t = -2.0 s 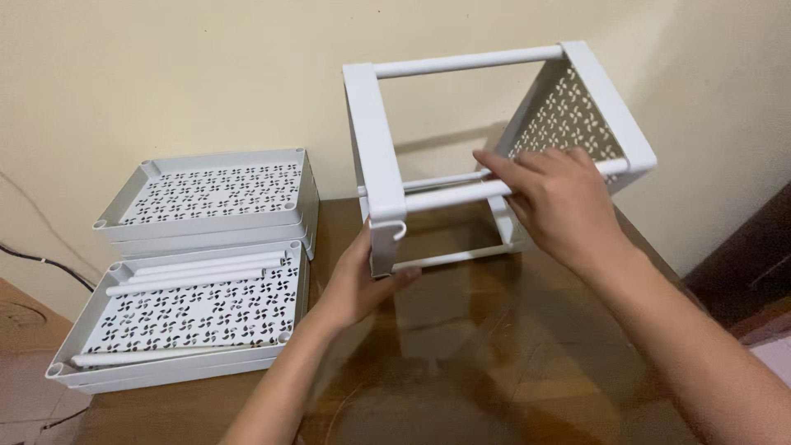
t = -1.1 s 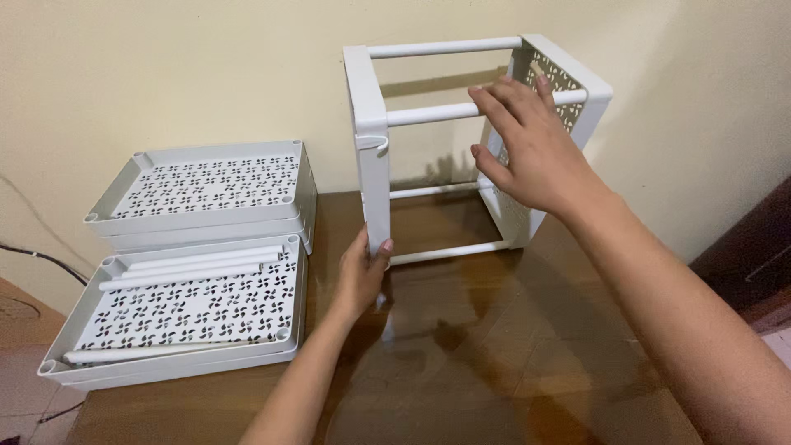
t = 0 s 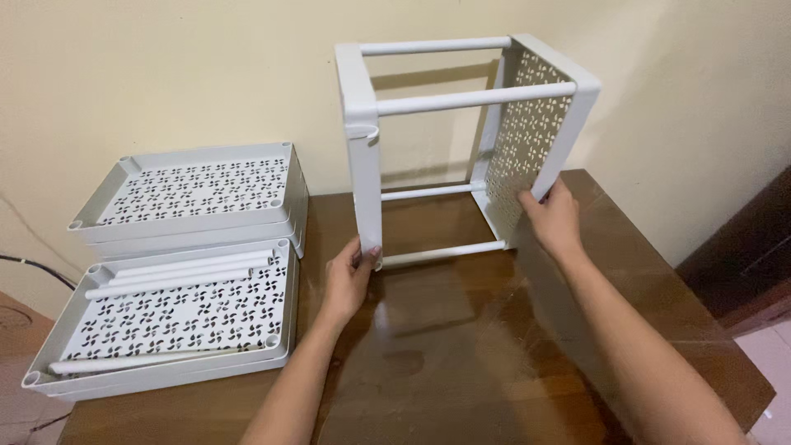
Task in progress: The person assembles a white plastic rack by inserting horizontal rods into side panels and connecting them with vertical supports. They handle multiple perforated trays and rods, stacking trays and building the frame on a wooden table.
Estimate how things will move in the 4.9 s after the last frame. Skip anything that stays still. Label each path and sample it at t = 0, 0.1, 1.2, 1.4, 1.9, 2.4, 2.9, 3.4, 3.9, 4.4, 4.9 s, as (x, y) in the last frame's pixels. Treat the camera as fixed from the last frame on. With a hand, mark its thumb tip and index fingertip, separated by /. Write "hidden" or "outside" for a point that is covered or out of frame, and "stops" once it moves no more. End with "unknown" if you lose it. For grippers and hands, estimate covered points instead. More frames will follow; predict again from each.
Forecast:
white plastic rack frame: (450, 153) (456, 143) (563, 163) (574, 162) (561, 171) (561, 171) (561, 171) (561, 171) (568, 183) (556, 201) (553, 196)
white plastic rod: (167, 283) (167, 283) (167, 283) (167, 283) (167, 283) (167, 283) (159, 302) (252, 262) (348, 222) (353, 213) (338, 194)
left hand: (376, 248)/(374, 236) (370, 234)/(362, 219) (471, 247)/(468, 228) (487, 248)/(485, 231) (409, 294)/(409, 258) (215, 283)/(217, 270) (219, 286)/(217, 274) (315, 260)/(314, 236) (403, 219)/(405, 202) (427, 205)/(420, 190) (434, 192)/(402, 203)
right hand: (521, 193)/(539, 177) (525, 194)/(534, 186) (633, 205)/(641, 199) (639, 210)/(652, 204) (504, 285)/(526, 267) (329, 311)/(316, 279) (319, 300)/(306, 271) (516, 182)/(531, 163) (533, 142)/(527, 124) (509, 174)/(503, 150) (505, 177)/(501, 150)

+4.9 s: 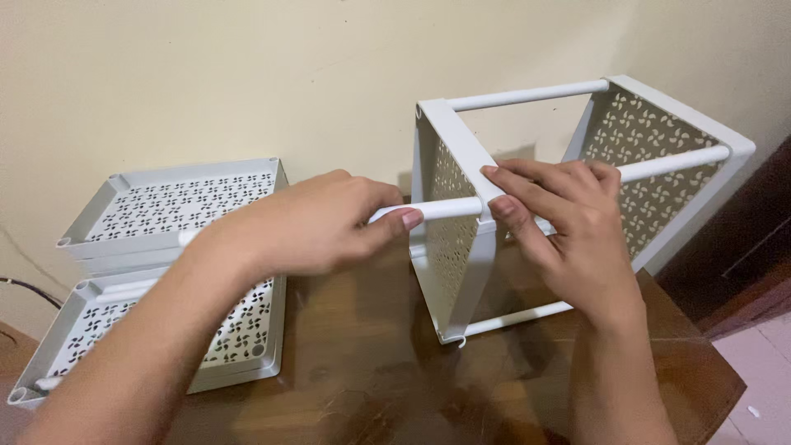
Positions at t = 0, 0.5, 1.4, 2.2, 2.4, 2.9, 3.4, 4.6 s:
white plastic rack frame: (544, 210) (555, 208) (557, 207) (545, 216) (540, 215) (539, 205) (538, 206) (568, 195)
white plastic rod: (330, 222) (328, 213) (335, 206) (306, 218) (297, 218) (306, 213) (307, 216) (365, 288)
left hand: (427, 219)/(395, 229) (421, 218)/(394, 191) (405, 196)/(372, 196) (391, 208)/(358, 196) (371, 207)/(320, 251) (387, 210)/(323, 215) (385, 213)/(353, 217) (401, 304)/(382, 296)
right hand: (496, 202)/(491, 174) (492, 191)/(486, 168) (496, 186)/(485, 165) (476, 190)/(464, 172) (465, 189)/(455, 172) (467, 182)/(458, 164) (458, 171)/(481, 139) (457, 216)/(503, 146)

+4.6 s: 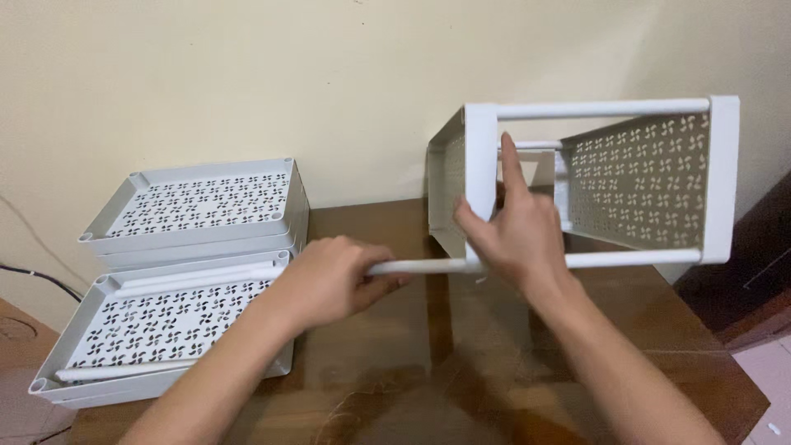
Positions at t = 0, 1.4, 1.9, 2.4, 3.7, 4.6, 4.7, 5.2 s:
white plastic rack frame: (575, 185) (536, 211) (514, 212) (514, 212) (528, 209) (524, 213) (526, 209) (534, 215)
white plastic rod: (373, 268) (379, 311) (373, 316) stops
white plastic rod: (195, 283) (195, 283) (195, 283) (189, 284) (365, 259) (365, 249) stops
left hand: (407, 284)/(389, 277) (393, 326)/(380, 301) (255, 286)/(257, 276) (213, 294)/(209, 281) (412, 255)/(387, 260) (423, 244)/(381, 271) (424, 248)/(390, 261) (425, 248)/(389, 257)
right hand: (464, 202)/(513, 135) (469, 290)/(512, 268) (348, 341)/(344, 319) (247, 315)/(246, 303) (495, 228)/(498, 221) (482, 256)/(480, 213) (485, 250)/(481, 209) (486, 250)/(483, 211)

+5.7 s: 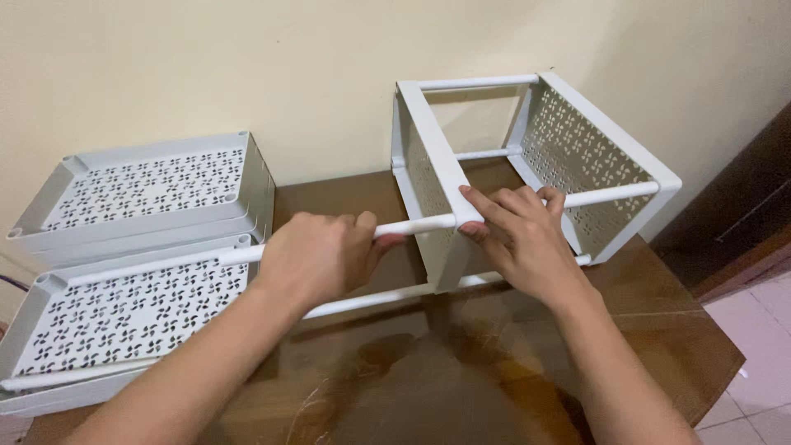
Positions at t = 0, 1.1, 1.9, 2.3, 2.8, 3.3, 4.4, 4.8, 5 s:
white plastic rack frame: (513, 185) (514, 191) (503, 183) (514, 154) (543, 171) (535, 170) (471, 185) stops
white plastic rod: (337, 240) (339, 241) (323, 227) (343, 271) (346, 305) (350, 312) (336, 324) stops
left hand: (396, 236)/(353, 247) (393, 250)/(353, 250) (372, 226)/(343, 244) (373, 278)/(344, 289) (372, 311)/(355, 306) (375, 314)/(359, 301) (160, 316)/(151, 303) (157, 315)/(150, 298) (160, 311)/(148, 284)
right hand: (474, 236)/(463, 191) (462, 233)/(461, 193) (411, 160)/(441, 154) (424, 191)/(456, 146) (423, 246)/(452, 192) (425, 266)/(452, 215) (205, 293)/(198, 282) (224, 270)/(226, 267) (216, 275)/(223, 267)

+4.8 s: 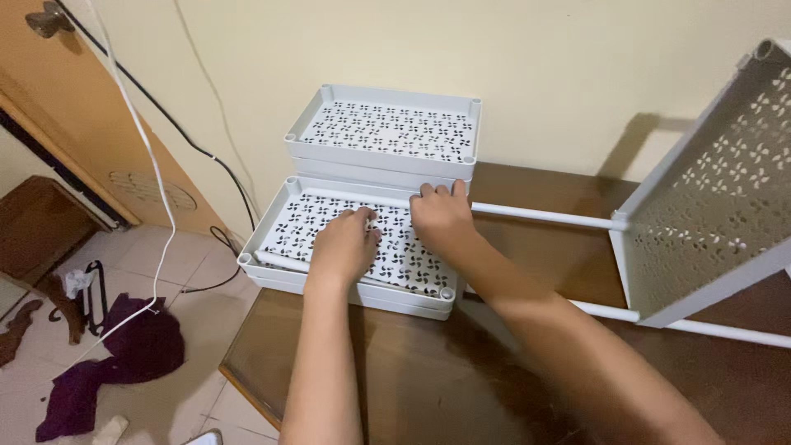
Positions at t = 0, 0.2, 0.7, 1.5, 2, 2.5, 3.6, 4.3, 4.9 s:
white plastic rack frame: (748, 210) (748, 210) (748, 210) outside outside outside outside outside outside
white plastic rod: (368, 198) (369, 203) (413, 240) (618, 197) (615, 170) (620, 159) (605, 159) (589, 177) (601, 176)
left hand: (375, 234)/(371, 218) (381, 232)/(377, 206) (476, 243)/(469, 221) (684, 201)/(636, 216) (724, 182)/(674, 181) (733, 174)/(681, 168) (704, 184)/(641, 168) (664, 203)/(598, 179) (695, 190)/(607, 204)
right hand: (422, 216)/(422, 214) (416, 218)/(421, 213) (496, 239)/(494, 218) outside (786, 212)/outside (778, 214)/outside (755, 229)/outside (735, 232)/outside (752, 221)/outside

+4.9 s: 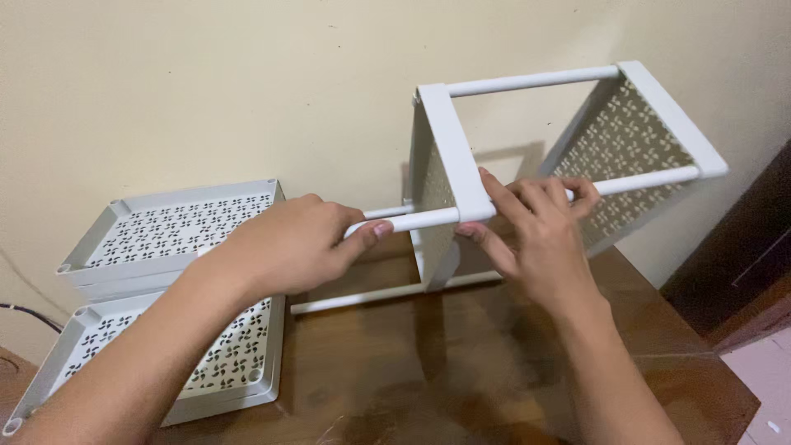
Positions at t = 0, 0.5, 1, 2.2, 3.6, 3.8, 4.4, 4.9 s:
white plastic rack frame: (541, 183) (549, 192) (552, 194) (529, 213) (483, 239) (483, 239) (483, 239) (510, 227)
white plastic rod: (328, 235) (332, 241) (329, 240) (378, 326) (362, 347) stops
white plastic rod: (55, 416) (55, 416) (55, 416) (55, 416) outside outside outside (229, 358)
left hand: (391, 229)/(353, 252) (396, 248)/(356, 238) (399, 248)/(352, 244) (412, 333)/(397, 323) (190, 395)/(163, 406) (198, 404)/(164, 405) (219, 343)/(212, 339) (364, 297)/(346, 301)
right hand: (461, 233)/(478, 179) (466, 243)/(487, 189) (470, 247)/(488, 189) (452, 299)/(470, 278) (256, 408)/(244, 381) (229, 413)/(221, 383) (303, 368)/(287, 346) (454, 274)/(478, 219)

